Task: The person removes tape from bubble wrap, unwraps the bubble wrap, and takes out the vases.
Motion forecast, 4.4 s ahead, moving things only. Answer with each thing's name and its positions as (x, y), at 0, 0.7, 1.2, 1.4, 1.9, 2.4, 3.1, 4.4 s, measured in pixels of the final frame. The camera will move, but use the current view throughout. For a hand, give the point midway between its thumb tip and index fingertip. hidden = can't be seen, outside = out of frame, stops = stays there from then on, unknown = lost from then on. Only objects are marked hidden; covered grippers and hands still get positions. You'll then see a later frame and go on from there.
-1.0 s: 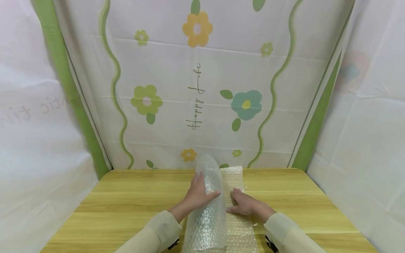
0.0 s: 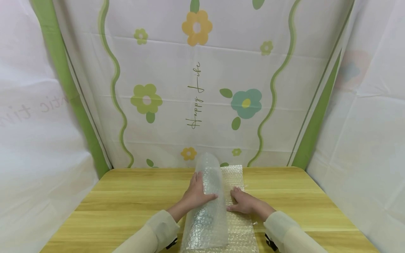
clear bubble wrap sheet: (214, 208) (211, 208) (210, 208) (210, 209) (210, 210) (211, 210) (209, 209) (205, 210)
left hand: (208, 184) (199, 181) (197, 182) (199, 182) (205, 181) (209, 183) (206, 185) (186, 179)

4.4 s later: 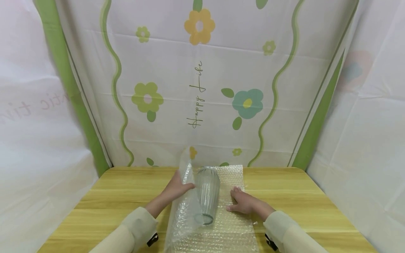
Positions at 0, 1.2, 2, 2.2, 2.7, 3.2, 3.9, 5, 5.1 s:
clear bubble wrap sheet: (206, 209) (201, 210) (200, 210) (199, 210) (197, 210) (194, 210) (192, 210) stops
left hand: (186, 178) (170, 186) (172, 186) (171, 187) (164, 192) (158, 196) (150, 204) (151, 209) (152, 209)

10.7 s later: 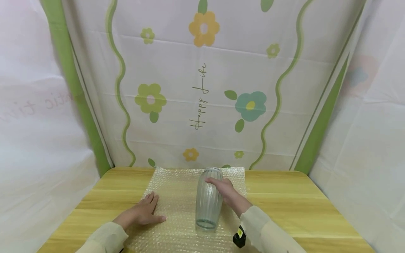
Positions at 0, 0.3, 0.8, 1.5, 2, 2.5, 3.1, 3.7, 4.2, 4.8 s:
ribbed glass vase: (209, 197) (213, 190) (224, 179) (236, 167) (245, 166) (260, 166) (283, 170) (304, 176) (316, 181) (325, 184)
right hand: (210, 183) (216, 177) (228, 166) (240, 156) (248, 158) (262, 159) (286, 162) (309, 168) (323, 173) (332, 177)

